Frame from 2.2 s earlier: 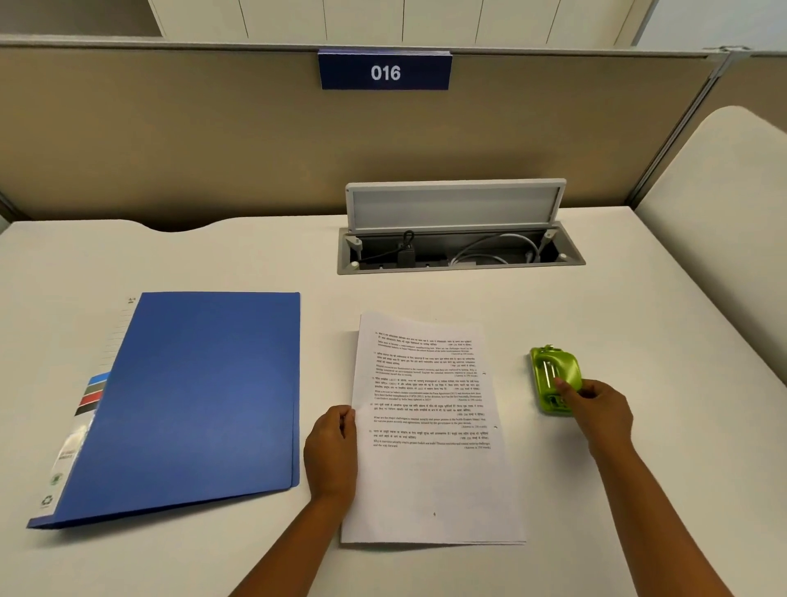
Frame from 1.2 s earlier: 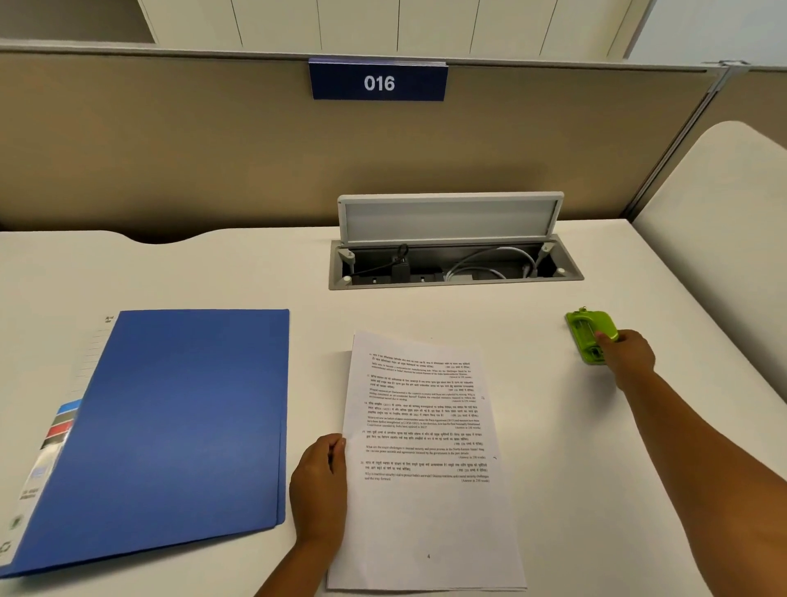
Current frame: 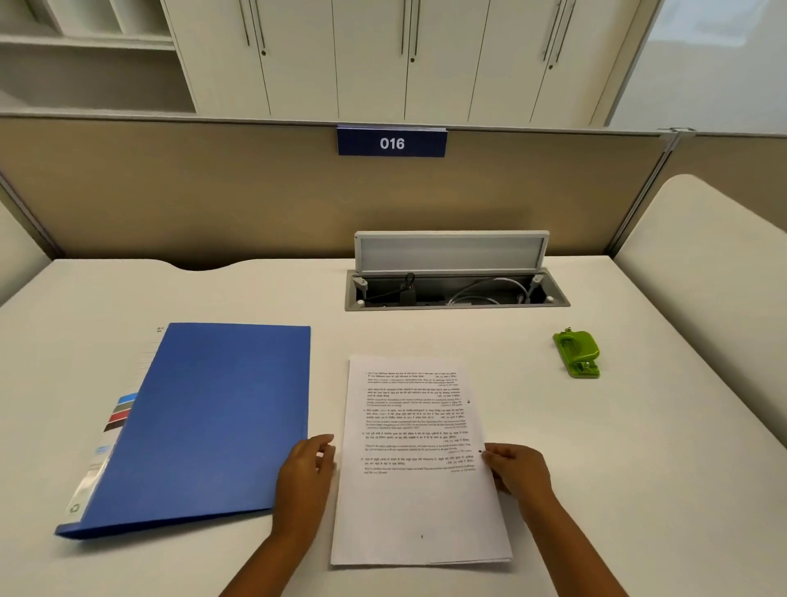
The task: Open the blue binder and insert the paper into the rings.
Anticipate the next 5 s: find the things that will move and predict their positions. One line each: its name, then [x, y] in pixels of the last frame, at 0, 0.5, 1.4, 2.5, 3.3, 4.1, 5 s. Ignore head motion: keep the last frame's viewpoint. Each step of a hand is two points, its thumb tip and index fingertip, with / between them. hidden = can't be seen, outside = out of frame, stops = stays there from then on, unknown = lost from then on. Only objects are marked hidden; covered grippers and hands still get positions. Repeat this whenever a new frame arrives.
stack of printed paper: [414, 454] [423, 448] [434, 432] [424, 435] [423, 434] [439, 449] [457, 392]
blue ring binder: [205, 421] [208, 421] [232, 415] [301, 448] stops
left hand: [327, 447]/[329, 435] [217, 494]/[235, 444] [231, 453]/[231, 407] [138, 479]/[61, 490] [332, 431]/[334, 435] [347, 439]/[344, 441] [384, 446]/[339, 395]
right hand: [485, 456]/[478, 452] [488, 455]/[486, 451] [498, 452]/[490, 452] [490, 441]/[485, 438] [489, 444]/[486, 441] [505, 443]/[499, 446] [491, 333]/[484, 318]

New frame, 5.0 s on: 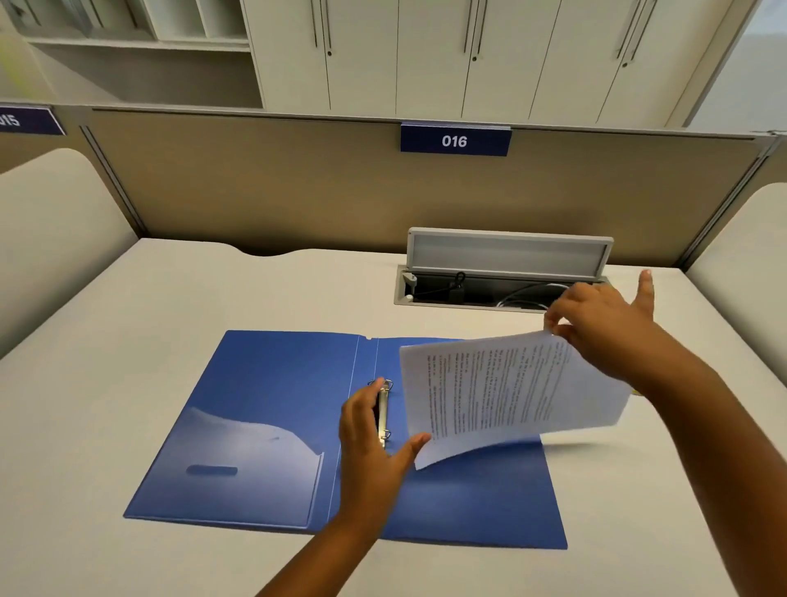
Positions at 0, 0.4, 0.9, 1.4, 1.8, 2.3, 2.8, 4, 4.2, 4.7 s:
stack of printed paper: [507, 391] [448, 405] [442, 454] [436, 457] [436, 455] [436, 452] [441, 445] [449, 409] [450, 416] [450, 418]
left hand: [431, 434]/[391, 380] [429, 458]/[416, 447] [420, 496]/[412, 498] [407, 501]/[402, 499] [409, 501]/[406, 498] [409, 498]/[406, 495] [418, 500]/[415, 499] [372, 411]/[380, 424] [384, 417]/[384, 425] [378, 421]/[379, 426]
right hand: [548, 335]/[541, 319] [481, 316]/[468, 308] [401, 368]/[399, 366] [380, 378]/[388, 373] [381, 379]/[384, 376] [384, 378]/[384, 377] [385, 364]/[378, 353] [405, 498]/[390, 458] [398, 542]/[384, 481] [393, 546]/[381, 481]

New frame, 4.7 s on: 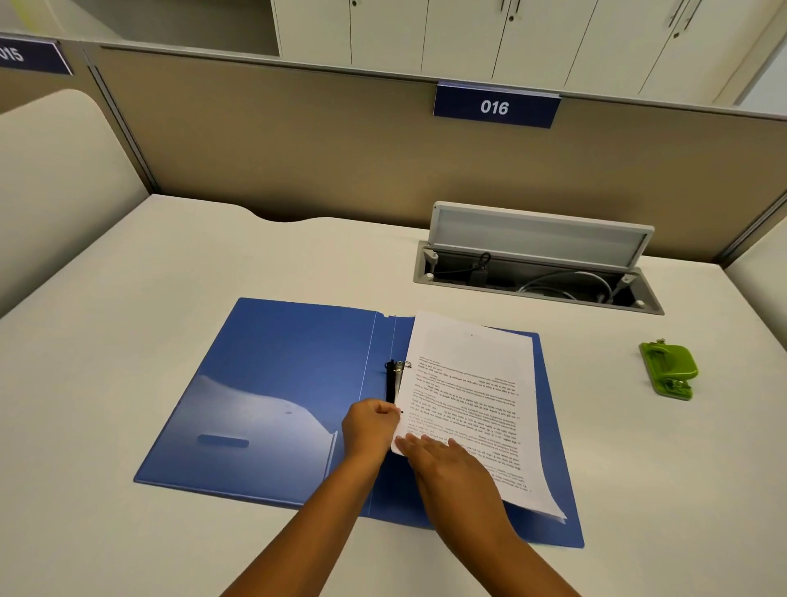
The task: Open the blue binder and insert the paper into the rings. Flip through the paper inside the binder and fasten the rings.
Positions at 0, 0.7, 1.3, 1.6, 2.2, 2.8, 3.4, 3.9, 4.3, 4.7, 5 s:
stack of printed paper: [472, 409] [473, 403] [469, 411] [470, 411] [475, 411] [475, 411] [475, 411] [475, 411] [480, 417] [482, 414] [441, 403]
left hand: [395, 405]/[396, 409] [397, 413]/[393, 416] [384, 413]/[372, 400] [375, 439]/[370, 419] [377, 449]/[369, 419] [385, 453]/[377, 416] [407, 455]/[385, 410] [411, 497]/[413, 467] [408, 494]/[414, 466] [408, 457]/[399, 437] [329, 403]/[345, 409]
right hand: [406, 535]/[398, 468] [416, 472]/[398, 430] [409, 450]/[413, 427] [398, 442]/[411, 427] [395, 447]/[410, 420] [393, 452]/[410, 427] [468, 495]/[510, 471] [469, 495]/[498, 499] [469, 490]/[494, 488] [436, 473]/[473, 429] [329, 469]/[354, 439]

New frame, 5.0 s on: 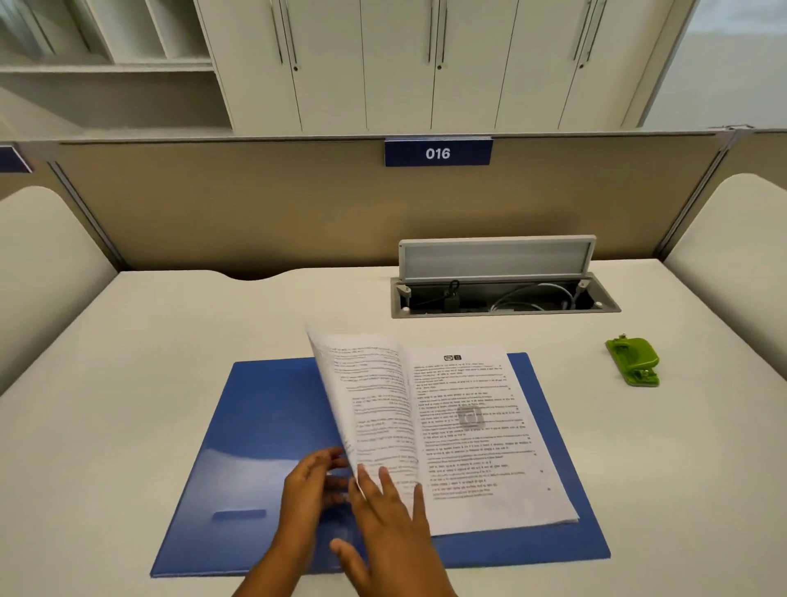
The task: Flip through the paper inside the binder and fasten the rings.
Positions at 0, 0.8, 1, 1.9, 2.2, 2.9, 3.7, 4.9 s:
stack of printed paper: [437, 431] [404, 443] [402, 444] [393, 449] [393, 449] [405, 447] stops
left hand: [330, 452]/[346, 454] [276, 447]/[290, 457] [267, 440]/[289, 449] [273, 439]/[282, 428] [257, 439]/[294, 448] [275, 456]/[285, 450] stops
right hand: [340, 517]/[359, 483] [484, 503]/[509, 470] [492, 515]/[525, 480] [341, 517]/[368, 444] [242, 564]/[286, 482] [486, 515]/[526, 485] [503, 501]/[553, 478] [579, 497]/[566, 517]

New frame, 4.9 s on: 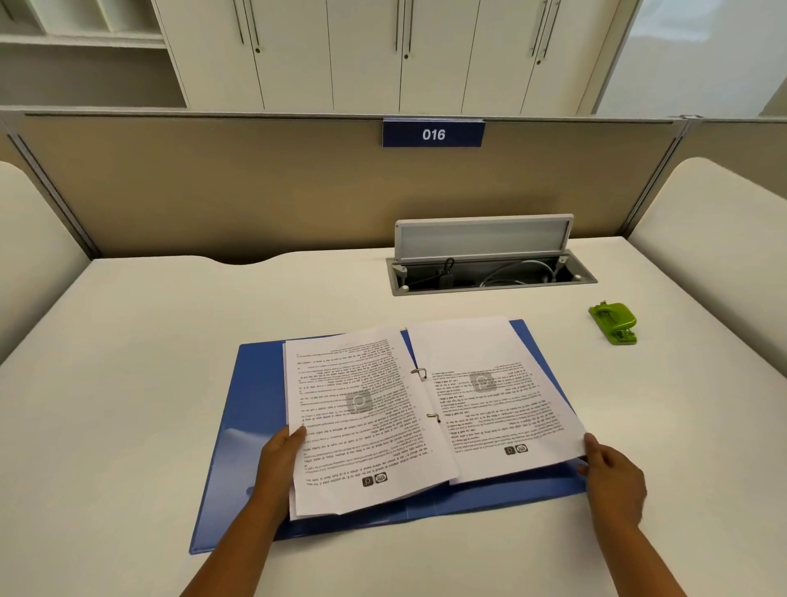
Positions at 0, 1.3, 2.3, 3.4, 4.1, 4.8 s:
stack of printed paper: [429, 410] [429, 407] [427, 407] [426, 409] [426, 409] [371, 412]
left hand: [307, 428]/[313, 421] [306, 429]/[312, 424] [306, 427]/[312, 424] [299, 423]/[301, 424] [299, 424]/[301, 423] [280, 421]/[297, 419]
right hand: [591, 435]/[579, 455] [578, 422]/[570, 447] [412, 399]/[406, 403] [497, 439]/[517, 425] [530, 433]/[550, 435] [409, 398]/[420, 392]

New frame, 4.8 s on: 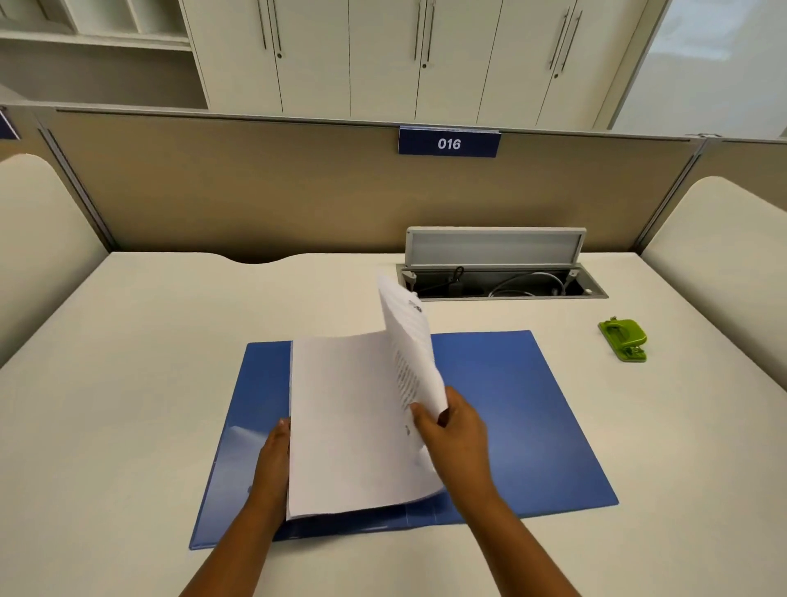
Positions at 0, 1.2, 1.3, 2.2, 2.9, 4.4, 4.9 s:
stack of printed paper: [375, 416] [359, 419] stops
left hand: [284, 420]/[302, 419] [294, 430]/[312, 428] [292, 430]/[312, 428] [288, 428]/[308, 431] [287, 426]/[308, 427] [291, 427]/[308, 430] [293, 430]/[309, 434]
right hand: [414, 404]/[425, 399] [376, 480]/[402, 435] [377, 479]/[402, 434] [296, 560]/[304, 504] [306, 526]/[316, 506] [343, 450]/[348, 468] [396, 427]/[393, 441]

